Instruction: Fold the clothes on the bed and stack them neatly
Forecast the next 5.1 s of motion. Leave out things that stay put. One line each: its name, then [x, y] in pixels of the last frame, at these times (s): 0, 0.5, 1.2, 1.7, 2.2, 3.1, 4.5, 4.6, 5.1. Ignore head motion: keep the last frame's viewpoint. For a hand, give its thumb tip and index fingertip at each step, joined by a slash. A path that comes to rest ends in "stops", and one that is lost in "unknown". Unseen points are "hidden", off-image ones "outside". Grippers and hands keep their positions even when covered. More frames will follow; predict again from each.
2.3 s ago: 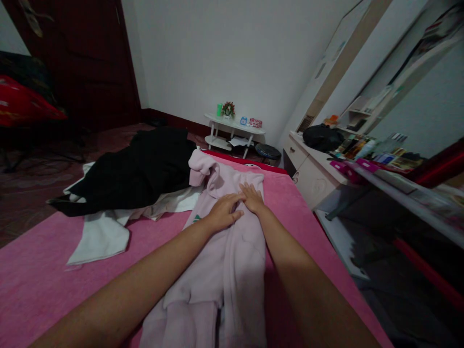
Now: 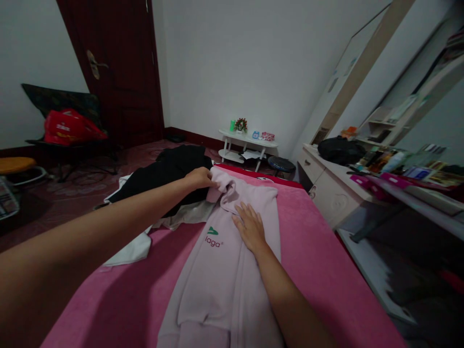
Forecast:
light pink sweatshirt with green logo: [231, 249] [233, 247] [240, 244] [238, 247] [241, 244] [239, 237] [234, 253] [232, 254] [236, 256]
right hand: [234, 216]/[236, 206] [261, 209]/[255, 202] [264, 213]/[271, 204] [277, 208]/[268, 203] [277, 206]/[275, 201] [263, 196]/[260, 190] [264, 275]/[254, 251] [275, 285]/[259, 263] [265, 314]/[252, 290]

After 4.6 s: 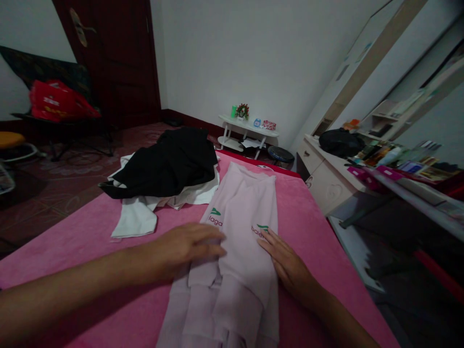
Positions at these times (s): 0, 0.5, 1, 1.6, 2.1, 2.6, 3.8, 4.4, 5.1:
light pink sweatshirt with green logo: [235, 232] [238, 234] [269, 199] [250, 206] stops
left hand: [200, 264]/[228, 257] [208, 269]/[229, 264] [245, 176]/[244, 180] [233, 186]/[228, 178] [256, 190]/[257, 185] unknown
right hand: [273, 259]/[259, 241] [264, 280]/[253, 262] [291, 196]/[290, 188] [274, 202]/[277, 193] [260, 185]/[261, 179] [261, 183]/[260, 184] [260, 176]/[259, 160] [254, 182]/[249, 180] [255, 184]/[249, 182]

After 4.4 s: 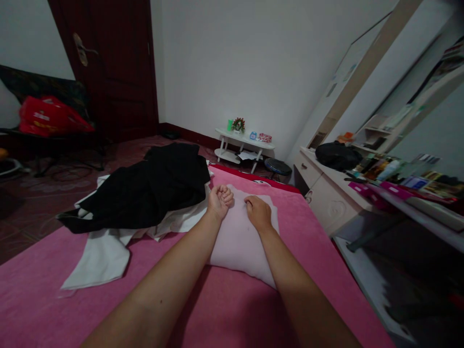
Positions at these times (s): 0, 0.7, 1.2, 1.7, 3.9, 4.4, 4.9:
light pink sweatshirt with green logo: [241, 235] [241, 235] [241, 235] [241, 235] [290, 181] [295, 195] hidden
left hand: [224, 184]/[223, 193] [227, 183]/[226, 190] [237, 190]/[230, 186] [244, 195]/[239, 197] [214, 219]/[219, 221] stops
right hand: [250, 203]/[244, 200] [250, 205]/[244, 202] [251, 205]/[244, 203] [245, 214]/[241, 204] [311, 186]/[323, 176] [290, 209]/[286, 191] unknown

